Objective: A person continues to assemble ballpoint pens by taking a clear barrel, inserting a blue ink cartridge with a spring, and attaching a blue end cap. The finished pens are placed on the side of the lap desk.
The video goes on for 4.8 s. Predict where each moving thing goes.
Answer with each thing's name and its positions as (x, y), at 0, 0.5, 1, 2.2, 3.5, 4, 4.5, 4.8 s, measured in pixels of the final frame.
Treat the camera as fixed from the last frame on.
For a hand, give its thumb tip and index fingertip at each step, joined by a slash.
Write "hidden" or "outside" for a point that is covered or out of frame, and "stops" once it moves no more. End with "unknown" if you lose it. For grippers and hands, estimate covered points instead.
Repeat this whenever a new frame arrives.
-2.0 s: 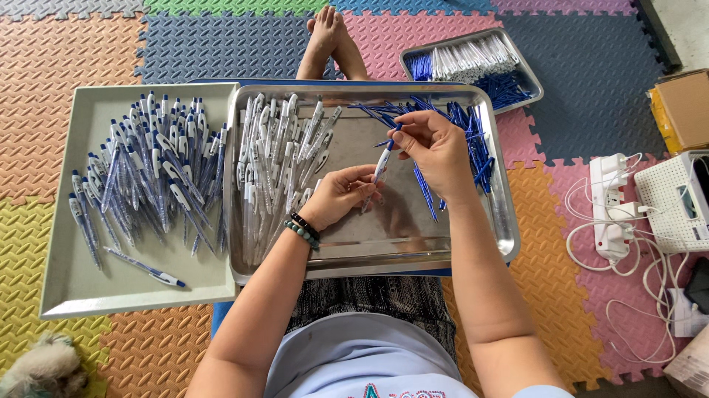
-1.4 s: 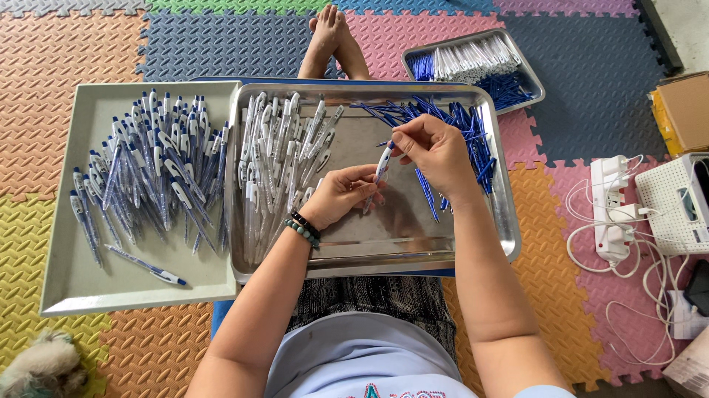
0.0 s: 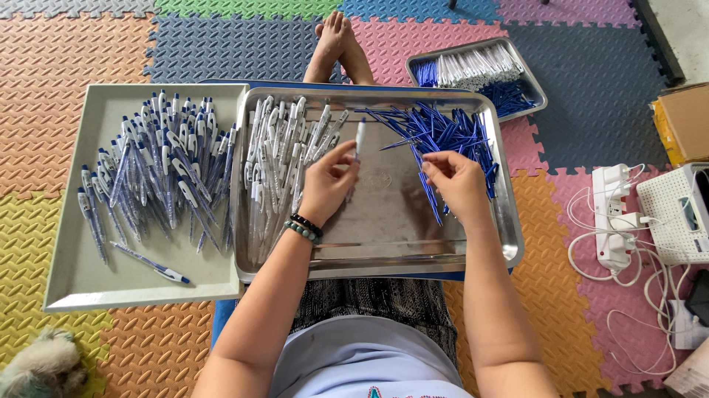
clear pen barrel with white clip: (356, 158) (201, 152) hidden hidden hidden hidden hidden hidden
clear pen barrel with white clip: hidden hidden hidden (322, 193) (377, 190) stops
left hand: (359, 168)/(355, 142) (215, 162)/(208, 143) (211, 151)/(199, 141) (328, 188)/(318, 186) (386, 193)/(385, 174) stops
right hand: (424, 165)/(424, 159) (437, 173)/(436, 167) (454, 170)/(454, 167) (469, 226)/(473, 212) (393, 147)/(398, 143) (390, 156)/(392, 155) (395, 196)/(397, 197) (400, 182)/(402, 175)

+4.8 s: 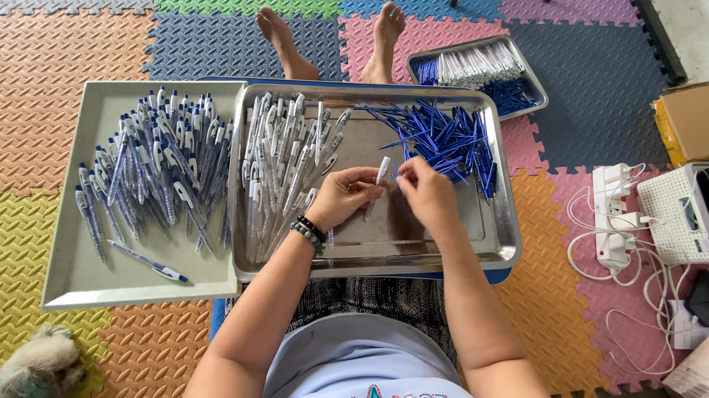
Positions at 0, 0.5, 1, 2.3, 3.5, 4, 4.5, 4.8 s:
blue ink cartridge: (401, 175) (417, 136) (390, 152) hidden hidden hidden hidden hidden
blue pen end cap: hidden hidden hidden hidden (416, 157) (402, 163) (413, 149) (399, 144)
right hand: (400, 181)/(402, 174) (427, 128)/(445, 105) (390, 147)/(398, 132) (397, 142)/(394, 142) (419, 158)/(420, 152) (403, 166)/(406, 150) (404, 158)/(410, 140) (394, 147)/(395, 130)

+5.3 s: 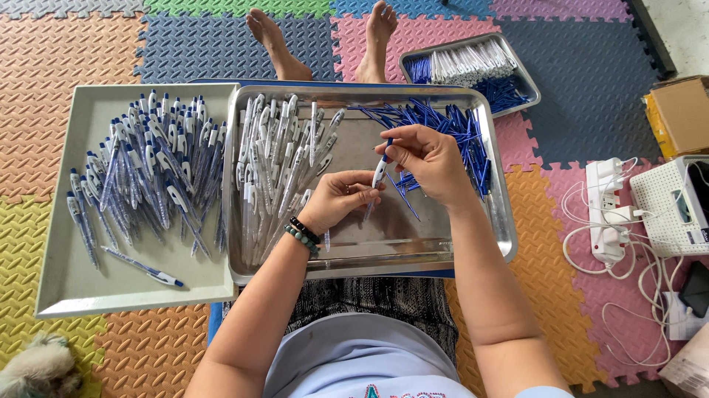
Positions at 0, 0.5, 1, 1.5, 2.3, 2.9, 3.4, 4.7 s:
clear pen barrel with white clip: (372, 190) (372, 188) (370, 190) (362, 181) (160, 171) hidden hidden hidden
clear pen barrel with white clip: hidden hidden hidden hidden (325, 213) (328, 211) (371, 197) (372, 196)
left hand: (381, 192)/(383, 175) (380, 189)/(382, 171) (376, 189)/(379, 172) (373, 182)/(372, 162) (174, 163)/(151, 141) (335, 206)/(322, 198) (378, 190)/(378, 178) (376, 189)/(377, 178)
right hand: (385, 151)/(382, 135) (386, 149)/(384, 150) (384, 151)/(381, 154) (396, 145)/(393, 137) (397, 182)/(398, 180) (395, 182)/(394, 179) (432, 130)/(445, 113) (439, 230)/(438, 226)

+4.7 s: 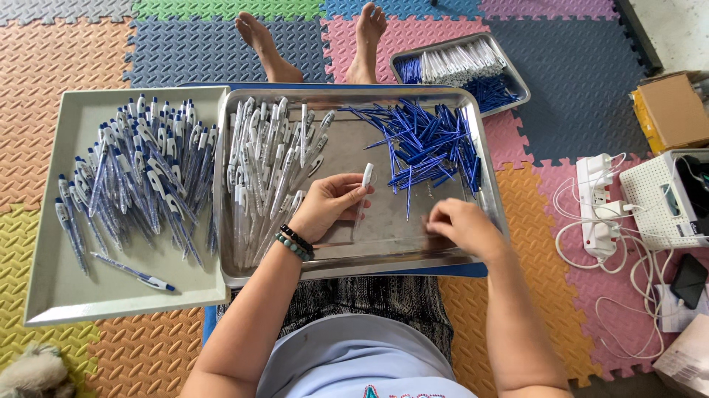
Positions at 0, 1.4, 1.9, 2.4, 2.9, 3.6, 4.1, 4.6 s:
clear pen barrel with white clip: (362, 196) (365, 201) (365, 205) (366, 209) (368, 211) (364, 205) stops
blue ink cartridge: hidden (415, 171) (405, 149) (400, 149) (401, 153) (369, 195) hidden hidden
blue pen end cap: hidden hidden hidden hidden hidden hidden (442, 182) (426, 166)
left hand: (367, 189)/(368, 178) (369, 197)/(373, 184) (369, 200)/(373, 187) (373, 204)/(376, 191) (375, 208)/(379, 194) (370, 198)/(375, 185) stops
right hand: (431, 228)/(429, 224) (407, 176)/(413, 170) (418, 130)/(430, 116) (406, 134)/(417, 119) (406, 135)/(416, 120) (382, 165)/(380, 160) (450, 183)/(447, 177) (427, 163)/(431, 157)

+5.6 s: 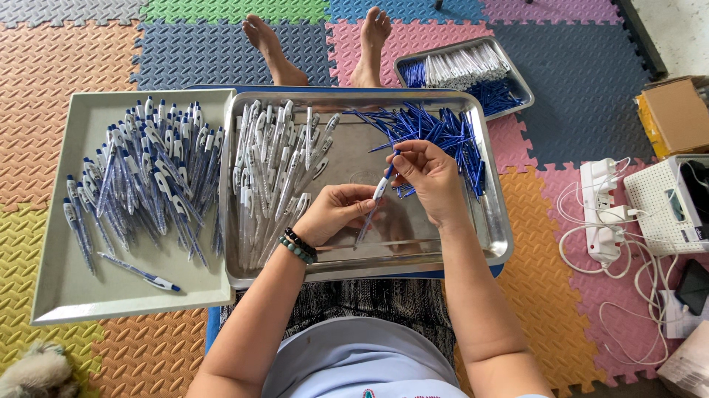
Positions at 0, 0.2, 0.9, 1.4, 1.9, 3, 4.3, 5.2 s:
clear pen barrel with white clip: (370, 212) (370, 212) (367, 209) (367, 211) (368, 215) (370, 208) (371, 209) (352, 198)
blue pen end cap: (392, 165) (389, 171) (384, 171) hidden hidden hidden hidden (366, 158)
left hand: (378, 203)/(383, 192) (378, 203)/(383, 191) (375, 199)/(380, 188) (375, 202)/(380, 191) (376, 205)/(380, 193) (376, 212)/(381, 189) (376, 213)/(381, 192) (356, 201)/(357, 164)
right hand: (394, 157)/(395, 148) (391, 159)/(392, 152) (384, 167)/(381, 165) (383, 173)/(383, 173) (384, 174)/(388, 178) (384, 163)/(386, 167) (383, 167)/(388, 171) (416, 152)/(413, 149)

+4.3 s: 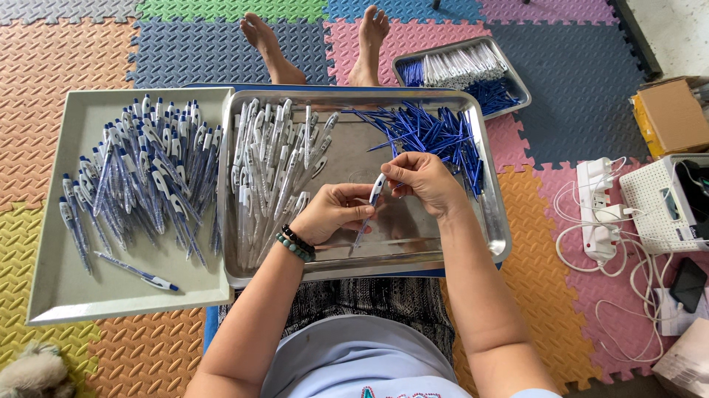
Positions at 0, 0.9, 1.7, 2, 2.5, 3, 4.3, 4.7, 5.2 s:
clear pen barrel with white clip: (369, 208) (351, 197) (348, 212) (350, 202) (270, 179) (158, 184) hidden hidden hidden
left hand: (374, 213)/(379, 191) (355, 200)/(356, 163) (356, 201)/(360, 176) (357, 190)/(361, 165) (280, 171)/(273, 141) (168, 173)/(148, 150) (372, 192)/(370, 171) stops
right hand: (382, 166)/(386, 170) (414, 151)/(411, 148) (366, 173)/(354, 165) (385, 169)/(369, 145) (445, 159)/(434, 138) (416, 197)/(422, 196) (400, 141)/(400, 150) (383, 147)/(389, 154) (383, 151)/(380, 154)

